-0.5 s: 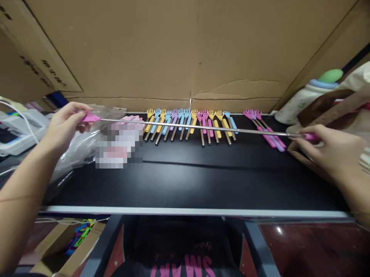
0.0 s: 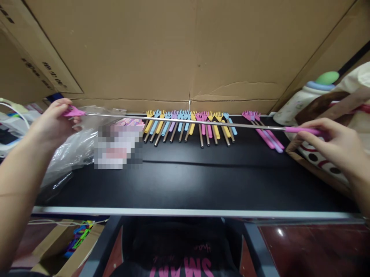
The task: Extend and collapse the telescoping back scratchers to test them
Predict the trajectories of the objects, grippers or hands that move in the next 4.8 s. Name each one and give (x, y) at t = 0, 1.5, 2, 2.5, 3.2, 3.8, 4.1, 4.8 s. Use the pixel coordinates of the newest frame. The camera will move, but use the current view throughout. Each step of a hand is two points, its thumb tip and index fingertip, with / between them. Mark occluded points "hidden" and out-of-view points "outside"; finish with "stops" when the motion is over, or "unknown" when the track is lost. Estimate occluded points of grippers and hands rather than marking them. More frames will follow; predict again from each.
pink telescoping back scratcher: (194, 122) (200, 141) (200, 141) (223, 144) (201, 127) (205, 130) (191, 128) (197, 124)
left hand: (79, 106)/(71, 105) (175, 138)/(171, 133) (184, 142)/(182, 142) (179, 140)/(173, 141) (109, 119)/(108, 121) (112, 125)/(110, 119) (95, 114)/(86, 101) (88, 108)/(79, 101)
right hand: (297, 133)/(300, 129) (220, 147)/(219, 144) (220, 148)/(218, 143) (225, 145)/(232, 143) (283, 138)/(287, 136) (288, 143)/(290, 138) (294, 150)/(287, 134) (309, 120)/(311, 126)

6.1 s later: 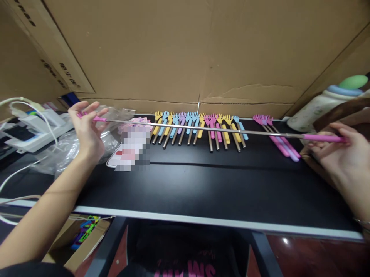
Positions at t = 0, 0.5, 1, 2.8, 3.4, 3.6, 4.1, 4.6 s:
pink telescoping back scratcher: (213, 129) (207, 129) (220, 153) (212, 130) (211, 124) (212, 121) (227, 156) (212, 131)
left hand: (98, 117)/(85, 105) (125, 125)/(108, 99) (175, 163)/(178, 133) (122, 122)/(110, 126) (117, 113)/(109, 118) (126, 110)/(122, 117) (206, 150)/(196, 153) (124, 121)/(111, 125)
right hand: (335, 133)/(334, 127) (300, 135)/(299, 126) (256, 155)/(243, 150) (304, 144)/(312, 144) (309, 143)/(315, 138) (294, 134)/(298, 136) (221, 152)/(218, 154) (310, 143)/(318, 141)

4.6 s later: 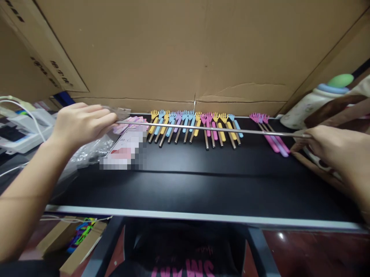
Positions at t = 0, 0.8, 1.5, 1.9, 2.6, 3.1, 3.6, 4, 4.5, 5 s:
pink telescoping back scratcher: (208, 129) (208, 129) (214, 150) (211, 148) (209, 132) (207, 134) (218, 145) (217, 148) (209, 149) (205, 159)
left hand: (119, 119)/(106, 123) (114, 122)/(107, 122) (198, 149)/(187, 150) (190, 146)/(178, 145) (118, 122)/(102, 125) (115, 125)/(103, 129) (195, 142)/(185, 144) (200, 145)/(190, 145) (185, 151)/(184, 145) (183, 160)/(181, 154)
right hand: (302, 139)/(310, 137) (303, 141)/(308, 142) (215, 147)/(212, 151) (216, 145)/(216, 149) (294, 144)/(300, 140) (294, 145)/(299, 142) (225, 143)/(222, 146) (216, 147)/(219, 147) (231, 155)/(230, 150) (227, 161)/(226, 160)

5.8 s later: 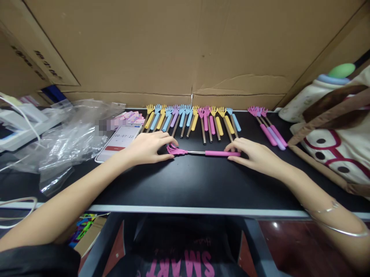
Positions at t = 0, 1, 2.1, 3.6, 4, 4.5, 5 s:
pink telescoping back scratcher: (203, 153) (203, 153) (203, 153) (211, 163) (246, 167) (278, 162) (264, 138)
right hand: (229, 157)/(228, 153) (233, 151)/(228, 151) (232, 153)/(228, 150) (218, 165)/(207, 160) (260, 178)/(245, 165) (281, 170)/(275, 159) (258, 138)/(262, 134)

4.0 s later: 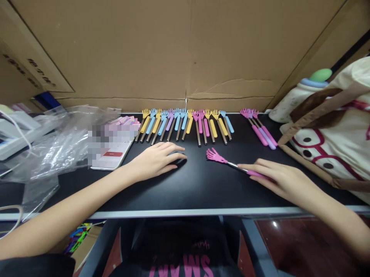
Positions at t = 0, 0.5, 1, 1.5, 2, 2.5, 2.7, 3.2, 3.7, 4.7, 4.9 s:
pink telescoping back scratcher: (238, 167) (269, 161) (254, 139) (247, 128) (247, 127) (247, 128) (248, 127) (246, 124) stops
right hand: (252, 177)/(238, 165) (272, 168)/(267, 158) (250, 138)/(254, 135) (243, 127)/(246, 123) (243, 126)/(247, 123) (243, 126)/(247, 123) (244, 123)/(248, 123) (227, 137)/(228, 139) (215, 158)/(218, 159) (213, 160)/(217, 159) (213, 161)/(218, 159)

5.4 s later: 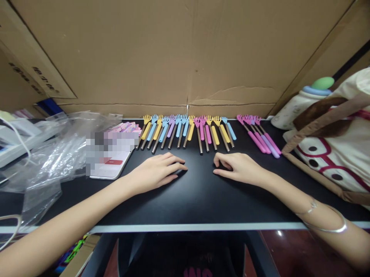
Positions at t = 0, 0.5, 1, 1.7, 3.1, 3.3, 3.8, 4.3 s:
blue-claw metal back scratcher: (228, 132) (228, 132) (228, 132) (246, 150) (235, 148) (204, 157) (188, 170) (186, 163)
blue handle sleeve: (231, 131) (231, 131) (231, 132) (250, 152) (245, 151) (212, 157) (197, 165) (218, 140)
left hand: (177, 175)/(185, 169) (178, 175)/(185, 169) (178, 175)/(185, 169) (178, 175)/(186, 169) (178, 172)/(186, 168) (176, 167)/(186, 166) (179, 170)/(185, 166) (170, 162)/(174, 161)
right hand: (215, 171)/(219, 167) (239, 128)/(240, 127) (228, 130)/(227, 127) (244, 148)/(243, 145) (245, 158)/(239, 149) (214, 162)/(210, 156) (194, 173)/(194, 164) (217, 141)/(214, 146)

